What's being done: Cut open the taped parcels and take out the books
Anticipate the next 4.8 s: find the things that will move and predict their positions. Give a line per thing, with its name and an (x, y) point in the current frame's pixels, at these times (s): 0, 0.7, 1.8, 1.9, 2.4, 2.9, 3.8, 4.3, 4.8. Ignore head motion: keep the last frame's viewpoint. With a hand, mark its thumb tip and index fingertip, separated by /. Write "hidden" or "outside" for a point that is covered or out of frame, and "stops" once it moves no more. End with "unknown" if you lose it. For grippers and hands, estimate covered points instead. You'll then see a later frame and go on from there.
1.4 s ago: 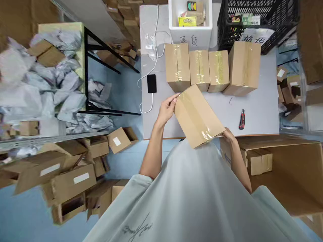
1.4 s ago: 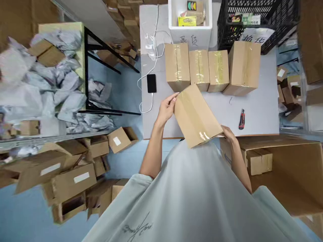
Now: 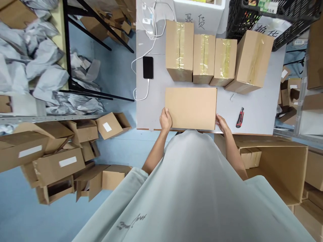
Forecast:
taped cardboard parcel with white label: (191, 108) (181, 104) (201, 102) (202, 102) (204, 101) (196, 102) (178, 102) (171, 101) (195, 112)
left hand: (166, 108)/(168, 108) (182, 109)/(172, 94) (183, 98)/(181, 83) (184, 99)/(181, 83) (175, 99)/(180, 82) (172, 105)/(172, 84) (163, 103)/(167, 92) (156, 99)/(150, 91) (176, 110)/(177, 107)
right hand: (216, 112)/(214, 116) (201, 109)/(198, 101) (214, 109)/(217, 97) (214, 109)/(216, 97) (217, 109)/(219, 96) (210, 111)/(214, 98) (197, 112)/(196, 100) (194, 111)/(193, 111) (215, 116)/(215, 115)

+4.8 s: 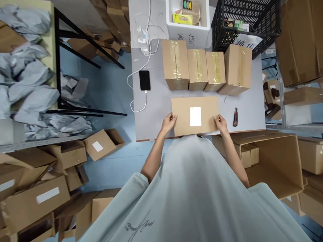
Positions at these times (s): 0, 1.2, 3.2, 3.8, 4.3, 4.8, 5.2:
taped cardboard parcel with white label: (195, 116) (191, 118) (198, 111) (199, 106) (190, 110) stops
medium taped cardboard parcel: (176, 63) (180, 60) (205, 62) stops
small taped cardboard parcel: (197, 68) (199, 66) (225, 66) stops
small taped cardboard parcel: (216, 69) (217, 68) (242, 69) stops
large taped cardboard parcel: (237, 69) (239, 68) (262, 65) stops
red and black utility knife: (236, 118) (236, 118) (229, 106) (229, 111) (199, 100) (184, 109) (180, 110)
left hand: (177, 115)/(177, 113) (178, 73)/(169, 70) unknown
right hand: (214, 117)/(214, 116) (242, 80)/(244, 84) (228, 101)/(227, 105) (229, 109)/(230, 112) (206, 107)/(203, 95) (198, 112)/(187, 108) (196, 114)/(183, 109)

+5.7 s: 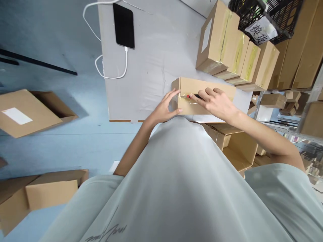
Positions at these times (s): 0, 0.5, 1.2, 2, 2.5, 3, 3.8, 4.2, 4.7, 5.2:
taped cardboard parcel with white label: (204, 97) (208, 95) (203, 96) (202, 93) (214, 95) (237, 103) (244, 104) (244, 104) (243, 105) (246, 107)
red and black utility knife: (192, 96) (217, 98) (234, 101) (230, 99) (243, 104) (264, 103) (236, 116) (231, 114) (231, 117) (233, 120)
left hand: (183, 111)/(180, 90) (187, 106)/(180, 89) (187, 92)/(182, 89) (193, 87)/(178, 87) (184, 89)/(174, 90) unknown
right hand: (200, 103)/(187, 95) (223, 105)/(212, 97) (242, 104)/(232, 100) (226, 101)/(226, 103) (239, 101)/(236, 101) (259, 103)/(260, 102) (237, 121)/(234, 110) (235, 125)/(232, 111) (236, 129)/(231, 115) (237, 131)/(232, 117)

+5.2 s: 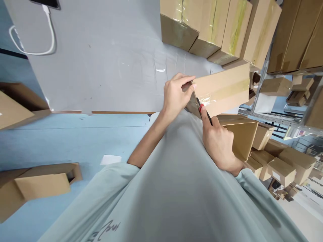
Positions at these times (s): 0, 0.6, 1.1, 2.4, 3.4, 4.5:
taped cardboard parcel with white label: (220, 90) (223, 88) (222, 87) (217, 88) (178, 85) (182, 87)
red and black utility knife: (203, 110) (210, 110) (200, 106) hidden (219, 103) (218, 114)
left hand: (198, 83)/(198, 79) (201, 86)/(196, 75) (200, 87)/(196, 76) (190, 76)/(184, 65) (210, 92)/(211, 84) (207, 90)/(207, 78)
right hand: (208, 126)/(202, 106) (212, 118)/(209, 104) (209, 124)/(201, 106) unknown

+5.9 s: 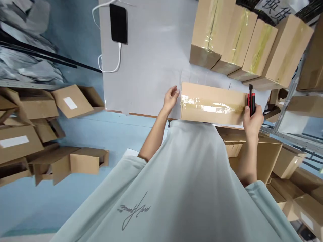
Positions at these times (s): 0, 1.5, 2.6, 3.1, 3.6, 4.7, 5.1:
taped cardboard parcel with white label: (214, 104) hidden (211, 103) (215, 106) (211, 106) (228, 101) (229, 100)
red and black utility knife: (251, 101) (190, 99) (239, 109) (258, 115) (269, 114) (263, 101) (263, 99)
right hand: (247, 106)/(248, 108) (200, 106)/(193, 97) (248, 113)/(239, 106) (263, 116)/(256, 113) (264, 116)/(263, 115) (256, 106)/(258, 100) (257, 103)/(261, 97)

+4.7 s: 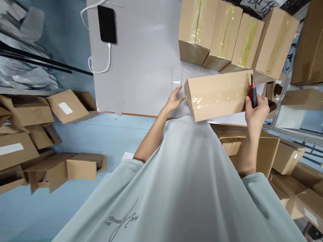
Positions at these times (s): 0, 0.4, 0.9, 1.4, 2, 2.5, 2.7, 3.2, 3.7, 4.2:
taped cardboard parcel with white label: (220, 95) (219, 92) (214, 91) (209, 87) (204, 85) (210, 85) (214, 87) (219, 90) (191, 91) (192, 90)
red and black utility knife: (253, 93) (253, 90) (200, 108) (196, 103) (195, 106) (195, 107) (197, 117) (263, 103) (227, 109) (226, 110)
right hand: (247, 97)/(249, 92) (247, 94)/(252, 89) (199, 116)/(203, 100) (196, 122)/(201, 100) (193, 120)/(200, 103) (198, 121)/(201, 105) (200, 129)/(200, 113) (253, 106)/(252, 110) (222, 111)/(221, 119) (224, 115)/(228, 102)

